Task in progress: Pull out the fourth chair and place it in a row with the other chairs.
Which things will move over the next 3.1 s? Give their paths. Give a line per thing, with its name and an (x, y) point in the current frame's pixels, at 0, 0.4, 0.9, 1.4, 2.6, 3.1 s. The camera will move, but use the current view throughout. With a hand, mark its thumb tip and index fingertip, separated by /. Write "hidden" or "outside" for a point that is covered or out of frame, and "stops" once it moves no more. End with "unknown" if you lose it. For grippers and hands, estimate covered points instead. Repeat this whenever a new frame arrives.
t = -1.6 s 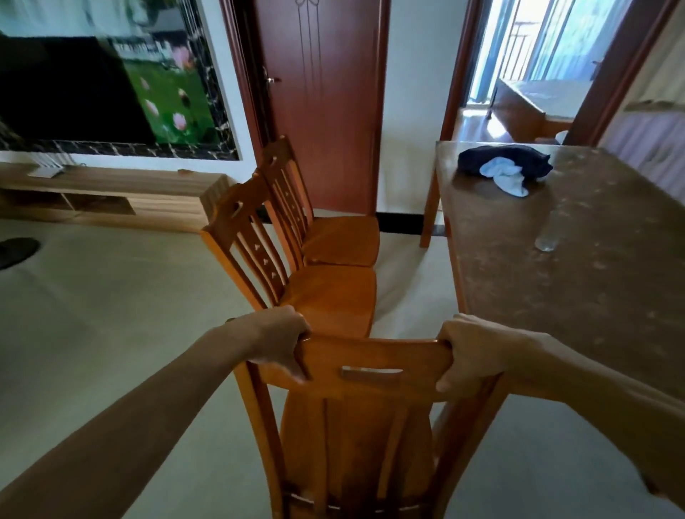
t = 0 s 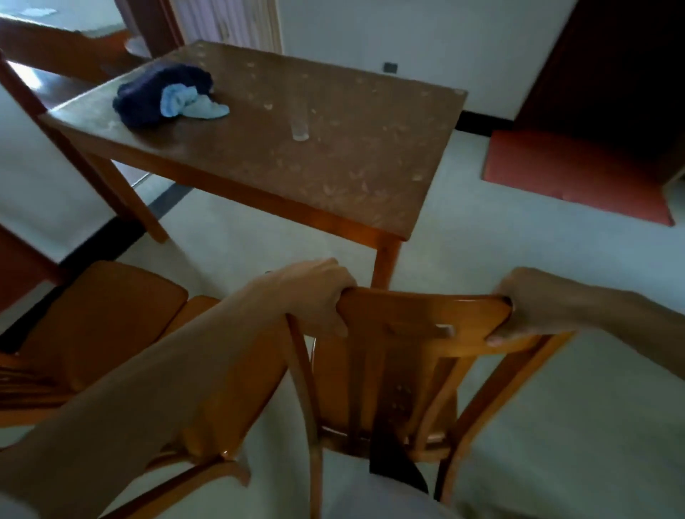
wooden slat-back dining chair: (387, 385) (376, 474) outside outside outside outside
left hand: (350, 329)/(346, 307) (340, 397)/(346, 350) (294, 509)/(299, 456) outside outside outside
right hand: (485, 344)/(510, 328) (476, 467)/(517, 466) outside outside outside outside

